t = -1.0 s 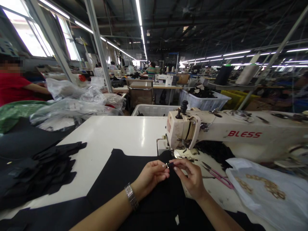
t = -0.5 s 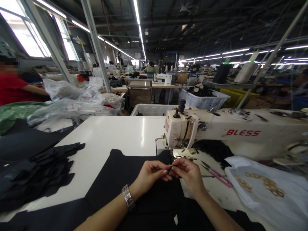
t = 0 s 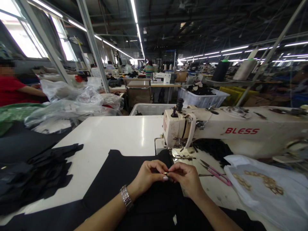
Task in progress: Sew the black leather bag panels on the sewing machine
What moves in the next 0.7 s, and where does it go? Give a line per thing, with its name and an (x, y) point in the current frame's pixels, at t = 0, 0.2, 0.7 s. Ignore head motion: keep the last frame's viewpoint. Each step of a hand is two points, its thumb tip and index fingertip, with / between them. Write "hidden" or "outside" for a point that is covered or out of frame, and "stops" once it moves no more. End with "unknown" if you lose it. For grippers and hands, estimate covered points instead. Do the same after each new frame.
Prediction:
left hand: (168, 180)/(163, 176) (169, 176)/(163, 175) (167, 171)/(159, 171)

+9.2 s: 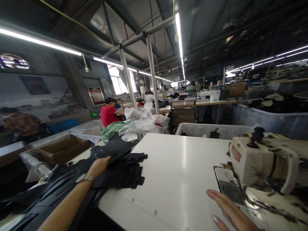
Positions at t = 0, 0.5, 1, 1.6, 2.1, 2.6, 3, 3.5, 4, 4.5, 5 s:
black leather bag panel: (84, 176) (148, 190) (187, 214) (205, 230) outside (208, 227) stops
left hand: (109, 159)/(111, 158) outside outside outside outside outside outside outside outside outside outside

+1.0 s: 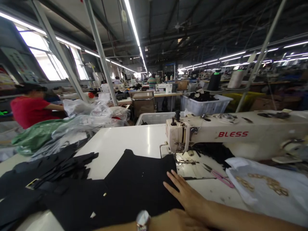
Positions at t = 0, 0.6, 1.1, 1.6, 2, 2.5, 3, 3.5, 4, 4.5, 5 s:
black leather bag panel: (130, 192) (144, 197) (149, 194) (144, 194) stops
small black leather strip: hidden hidden hidden (184, 177) (176, 187) (176, 185) (175, 182) (173, 180) (174, 180) (173, 180) (174, 184)
gold metal ring: hidden hidden hidden hidden hidden (243, 181) (198, 178) (177, 179) (175, 180) (174, 180) (176, 185)
left hand: outside outside/(188, 199) (186, 228)/(190, 202) (179, 184)/(182, 180) (177, 180)/(175, 185) (179, 183)/(178, 183) (178, 181)/(177, 182) (173, 181)/(173, 182) (173, 183)/(170, 184) (171, 182)/(168, 183) (175, 185)/(169, 188)
right hand: (173, 209)/(164, 184) (187, 220)/(175, 186) (195, 151)/(198, 150) (185, 178)/(185, 178) (224, 177)/(226, 179) (243, 174)/(242, 177) (197, 177)/(196, 176) (178, 179)/(180, 180) (176, 181)/(177, 179) (176, 181)/(175, 178) (174, 185)/(177, 175)

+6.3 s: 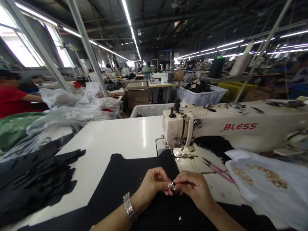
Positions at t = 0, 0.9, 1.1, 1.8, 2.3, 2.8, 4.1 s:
small black leather strip: (172, 186) (171, 178) (171, 182) (172, 183) (172, 185) (172, 181) (172, 179)
gold metal ring: (173, 186) (173, 178) (172, 180) (173, 182) (173, 185) (172, 180) (169, 178)
left hand: (174, 185)/(167, 182) (172, 178)/(171, 179) (173, 181)/(173, 183) (173, 183)/(173, 185) (173, 186)/(173, 184) (172, 181)/(170, 181) (171, 179)/(163, 178)
right hand: (174, 185)/(174, 186) (174, 178)/(174, 179) (172, 181)/(173, 182) (173, 182)/(174, 182) (172, 187)/(176, 185) (173, 178)/(172, 182) (173, 178)/(173, 180)

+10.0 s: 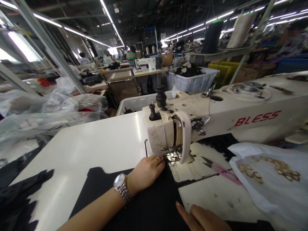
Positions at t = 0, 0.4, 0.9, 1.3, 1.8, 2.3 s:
black leather bag panel: (135, 209) (133, 212) (133, 214) (133, 218) (131, 222) (131, 226)
left hand: (165, 166)/(163, 167) (162, 165)/(165, 163) (161, 162)/(164, 163) stops

